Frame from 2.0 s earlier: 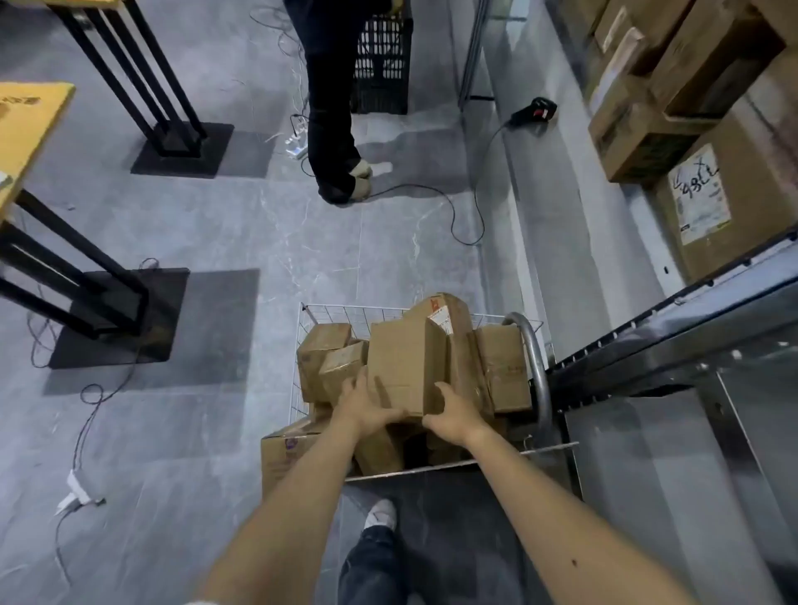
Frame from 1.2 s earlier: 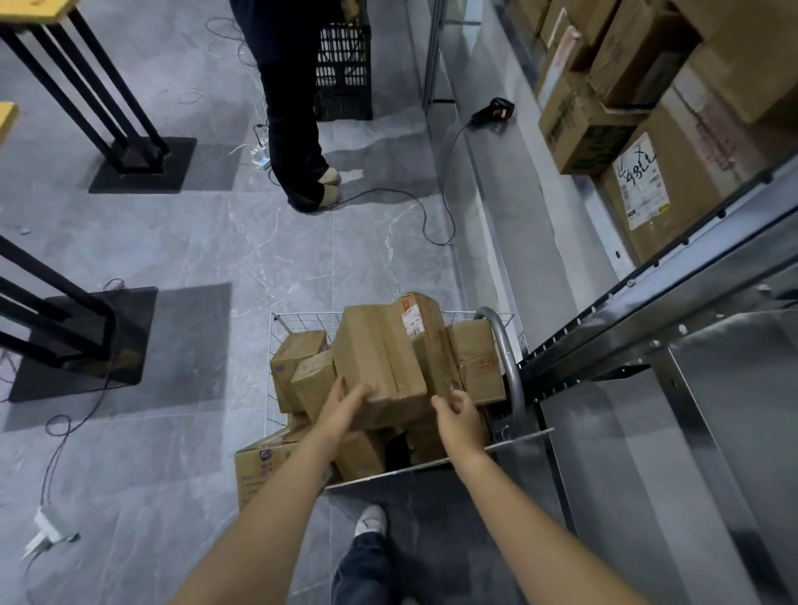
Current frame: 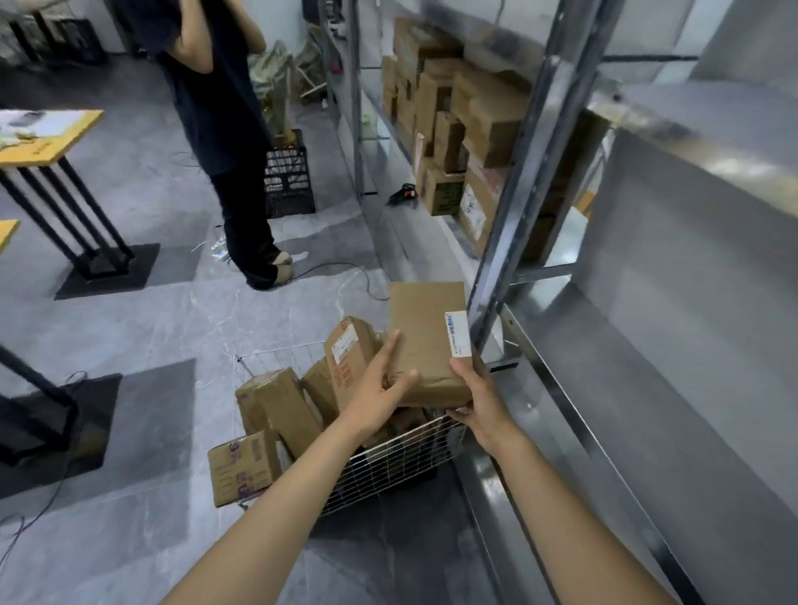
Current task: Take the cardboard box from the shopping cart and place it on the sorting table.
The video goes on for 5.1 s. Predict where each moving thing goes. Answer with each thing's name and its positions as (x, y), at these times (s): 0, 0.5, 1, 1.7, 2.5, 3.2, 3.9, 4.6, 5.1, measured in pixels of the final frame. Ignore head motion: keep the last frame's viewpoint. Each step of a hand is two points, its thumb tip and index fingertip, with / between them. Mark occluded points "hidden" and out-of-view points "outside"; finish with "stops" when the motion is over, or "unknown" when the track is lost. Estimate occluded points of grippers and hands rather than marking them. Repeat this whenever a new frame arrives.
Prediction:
small taped cardboard box with white and blue label: (428, 342) (490, 386) outside hidden hidden hidden hidden hidden hidden
left hand: (420, 368)/(401, 330) (476, 451)/(460, 367) outside/(698, 563) unknown
right hand: (448, 361)/(455, 343) (490, 443)/(540, 398) outside unknown

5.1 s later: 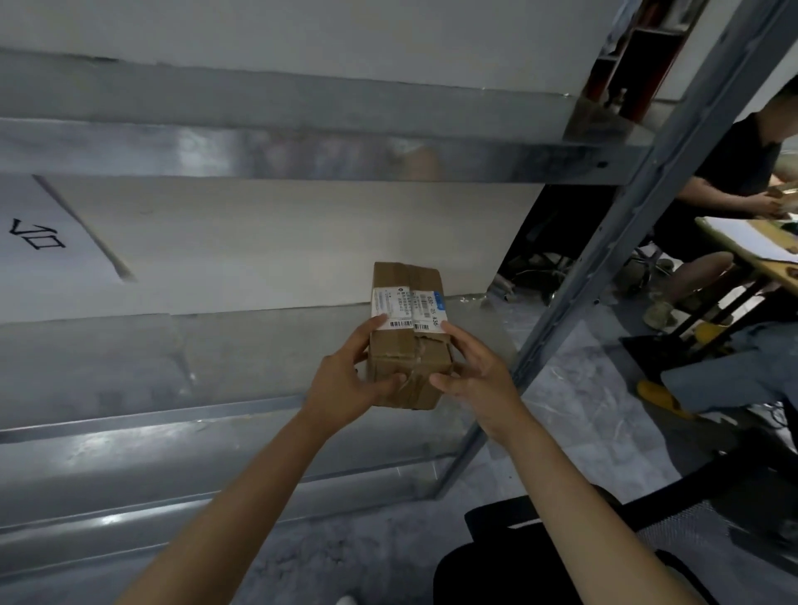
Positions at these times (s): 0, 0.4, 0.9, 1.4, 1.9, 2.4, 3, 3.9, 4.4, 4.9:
small taped cardboard box with white and blue label: (409, 334) (417, 325) (451, 338) (463, 330) (477, 321) (482, 324) (482, 330) hidden hidden hidden
left hand: (403, 375)/(381, 314) (414, 360)/(393, 304) (455, 367)/(432, 323) (471, 366)/(445, 324) (473, 356)/(455, 314) (444, 360)/(424, 316) (196, 480)/(131, 433) outside unknown
right hand: (427, 381)/(440, 324) (435, 367)/(448, 317) (475, 371)/(476, 332) (491, 369)/(488, 331) (494, 359)/(494, 313) (498, 360)/(498, 321) (349, 399)/(330, 367) outside outside outside

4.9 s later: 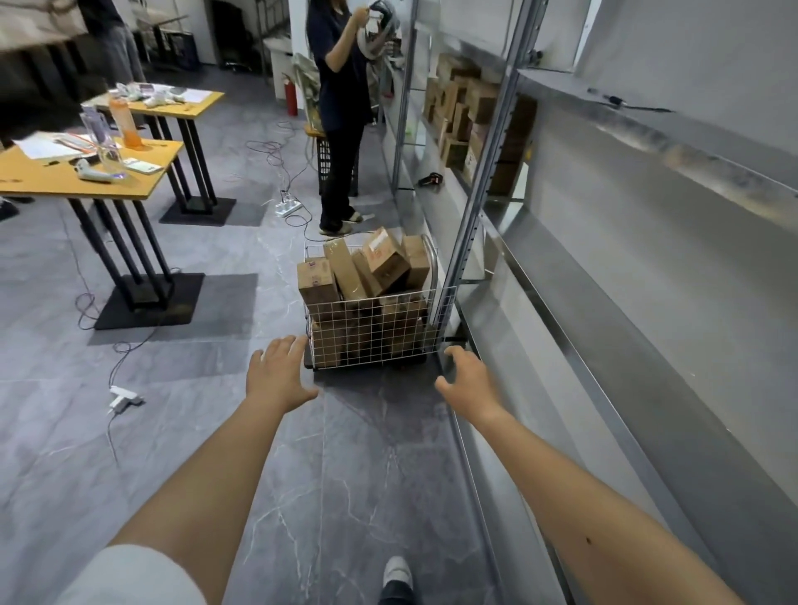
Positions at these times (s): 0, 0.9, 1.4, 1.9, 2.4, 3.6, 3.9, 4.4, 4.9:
cardboard box with red Chinese print: (384, 258) (384, 258) (384, 258) (384, 258) (384, 258) (384, 256) (384, 265) (382, 270) (385, 236)
left hand: (321, 380)/(302, 328) (371, 304)/(353, 262) (361, 278)/(340, 242) (346, 238)/(330, 207) (335, 221)/(321, 193) (378, 244)/(360, 235) (381, 253)/(362, 260) (386, 248)/(377, 265) (381, 210)/(379, 220)
right hand: (439, 377)/(446, 352) (446, 299)/(450, 266) (425, 269)/(429, 241) (401, 231)/(406, 209) (388, 213)/(393, 197) (393, 244)/(400, 238) (390, 248)/(401, 247) (390, 243)/(402, 249) (395, 210)/(400, 215)

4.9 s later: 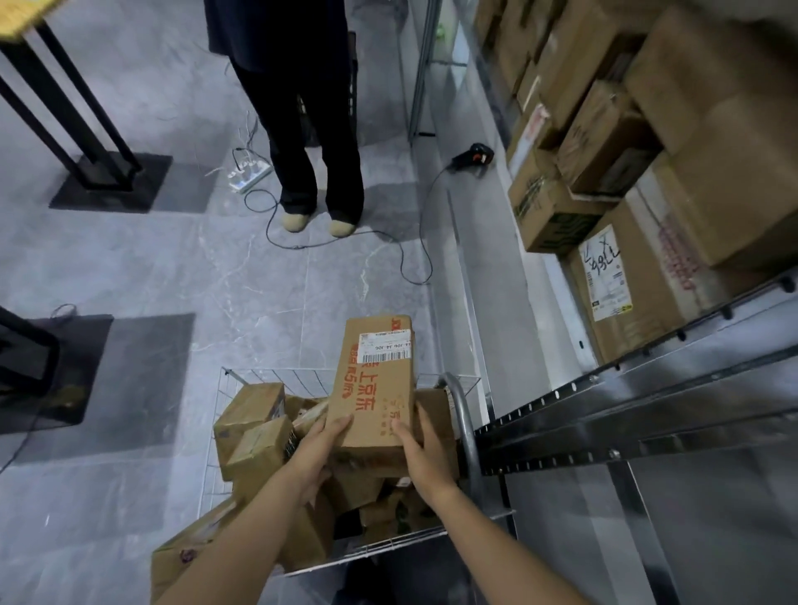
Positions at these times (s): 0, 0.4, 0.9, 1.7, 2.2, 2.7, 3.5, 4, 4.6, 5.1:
cardboard box with red Chinese print: (374, 389) (403, 378) (441, 461) outside hidden hidden hidden hidden hidden hidden
left hand: (357, 413)/(355, 412) (366, 419)/(354, 371) (372, 535)/(384, 446) unknown
right hand: (391, 420)/(404, 402) (409, 425)/(432, 397) (414, 568)/(476, 528) outside unknown

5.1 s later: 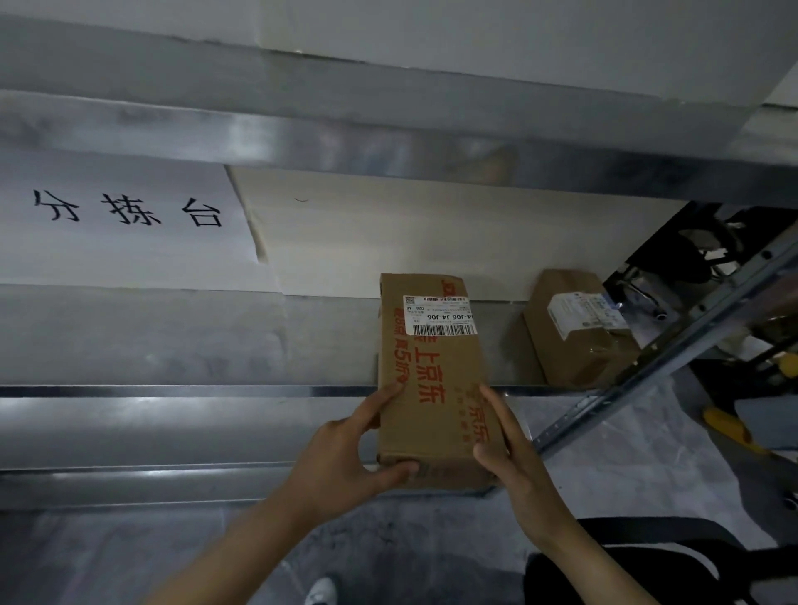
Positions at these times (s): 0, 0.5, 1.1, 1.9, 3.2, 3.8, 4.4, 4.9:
cardboard box with red Chinese print: (435, 378) (474, 344) (514, 342) (567, 352) (520, 341) hidden hidden hidden
left hand: (418, 471)/(400, 380) (456, 437)/(443, 349) (495, 430)/(484, 354) (544, 412)/(530, 356) (206, 506)/(106, 466) outside outside outside
right hand: (470, 446)/(477, 384) (502, 409)/(511, 364) (549, 414)/(544, 369) (560, 417)/(571, 364) (297, 427)/(274, 373) outside outside outside

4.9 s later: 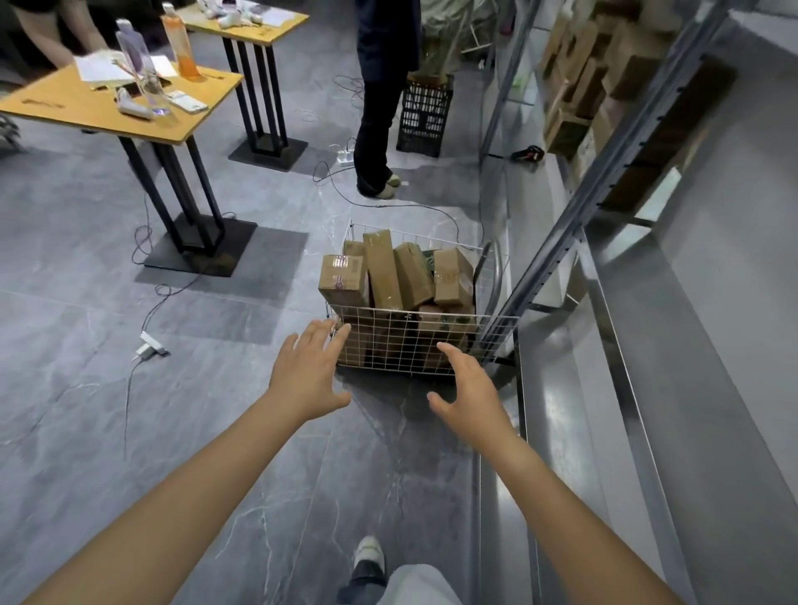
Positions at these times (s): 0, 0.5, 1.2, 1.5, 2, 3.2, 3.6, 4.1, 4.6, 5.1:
long cardboard box with scribbled-out label: (383, 271) (383, 271) (383, 271) (383, 271) (383, 271) (384, 265) (387, 250) (406, 221) (426, 184) (460, 191)
left hand: (356, 383)/(346, 316) (344, 340)/(331, 281) (305, 279)/(304, 236) (305, 273)/(307, 235) (334, 257)/(336, 226) (382, 224)/(366, 237) (382, 216)/(370, 223) (406, 186)/(376, 208) (412, 164)/(393, 181) (428, 167)/(423, 176)
right hand: (426, 390)/(439, 339) (413, 344)/(425, 301) (364, 274)/(377, 243) (357, 270)/(371, 243) (376, 259)/(389, 238) (386, 238)/(394, 239) (390, 219)/(396, 223) (402, 195)/(403, 185) (424, 171)/(450, 178) (438, 192)/(458, 196)

